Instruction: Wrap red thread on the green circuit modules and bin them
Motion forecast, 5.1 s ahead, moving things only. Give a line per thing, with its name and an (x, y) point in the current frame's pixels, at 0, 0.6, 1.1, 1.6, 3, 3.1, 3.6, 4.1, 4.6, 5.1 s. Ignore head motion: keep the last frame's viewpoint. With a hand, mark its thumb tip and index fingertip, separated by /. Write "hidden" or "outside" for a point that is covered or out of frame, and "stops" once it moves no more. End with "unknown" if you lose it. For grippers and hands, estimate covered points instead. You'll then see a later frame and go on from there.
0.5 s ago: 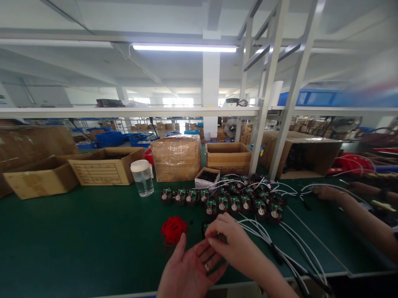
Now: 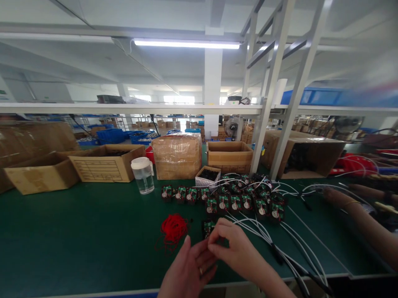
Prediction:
thin red thread loop: (208, 245) (213, 250) (210, 230) (208, 222) (210, 217) stops
left hand: (193, 234)/(214, 243) (212, 255)/(211, 258) (206, 231)/(208, 235) (203, 223)/(206, 226) (202, 220)/(204, 221) stops
right hand: (214, 248)/(212, 250) (221, 250)/(219, 250) (218, 230)/(216, 230) (215, 223)/(214, 223) (217, 216)/(214, 218) stops

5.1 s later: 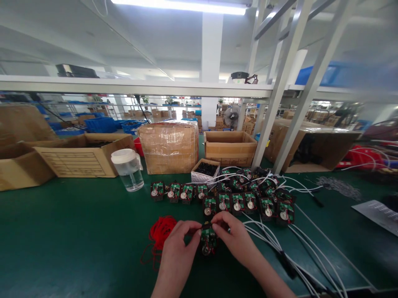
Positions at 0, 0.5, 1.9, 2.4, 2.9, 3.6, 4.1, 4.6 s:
small black plastic part: hidden hidden hidden hidden hidden hidden (209, 174) (204, 244)
left hand: (199, 229)/(202, 228) (197, 234)/(201, 228) (203, 253)/(200, 228) (197, 259)/(200, 229) (192, 254)/(198, 227) (193, 254)/(199, 228) (193, 249)/(195, 226) (206, 255)/(204, 236)
right hand: (215, 225)/(212, 226) (217, 229)/(211, 225) (220, 255)/(210, 225) (223, 246)/(212, 225) (206, 171)/(207, 168) (203, 172)/(205, 167) (202, 176)/(203, 177) (205, 246)/(198, 245)

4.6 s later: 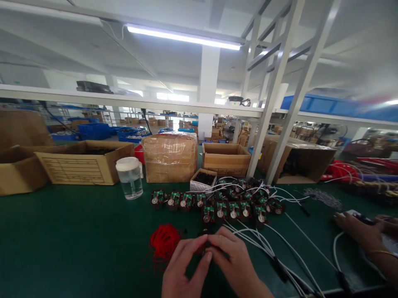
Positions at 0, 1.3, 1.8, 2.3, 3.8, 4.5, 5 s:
green circuit module with white cable: (204, 235) (204, 235) (204, 235) (204, 235) (206, 248) stops
small black plastic part: (206, 245) (219, 261) (220, 264) (219, 264) (209, 246) hidden hidden
left hand: (209, 254)/(206, 238) (216, 269)/(221, 252) unknown
right hand: (207, 247)/(200, 246) (222, 260)/(225, 282) (224, 267)/(214, 265) (222, 269)/(215, 260) (212, 249)/(209, 249) (214, 247)/(206, 250) (214, 246)/(214, 245)

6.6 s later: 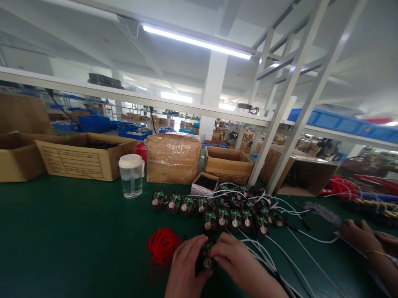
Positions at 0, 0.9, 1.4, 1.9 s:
right hand: (219, 255)/(209, 264) (226, 249)/(217, 241) (235, 270)/(228, 259) (292, 244)/(284, 245)

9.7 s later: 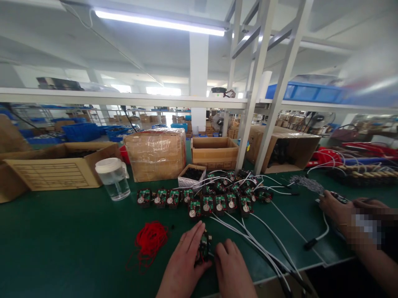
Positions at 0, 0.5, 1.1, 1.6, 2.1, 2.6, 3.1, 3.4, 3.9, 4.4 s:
green circuit module with white cable: (203, 248) (205, 251) (199, 250) (158, 257) (169, 260) (183, 263) (189, 278) stops
thin red thread loop: hidden hidden hidden hidden hidden (141, 232) (149, 222) (147, 225) (136, 223) (176, 228)
left hand: (199, 260)/(206, 227) (206, 263)/(209, 229) (218, 259)/(213, 228) (128, 266)/(133, 264) (132, 258)/(136, 264) (143, 225)/(145, 230) (149, 215)/(149, 221) (147, 210)/(147, 216) (132, 207)/(129, 213) (137, 229)/(145, 218)
right hand: (224, 258)/(214, 258) (226, 254)/(217, 255) (224, 240)/(220, 244) (198, 237)/(196, 232) (202, 246)/(198, 241) (205, 239)/(197, 240) (161, 233)/(154, 219) (149, 239)/(144, 235) (162, 239)/(152, 237) (151, 224)/(157, 216)

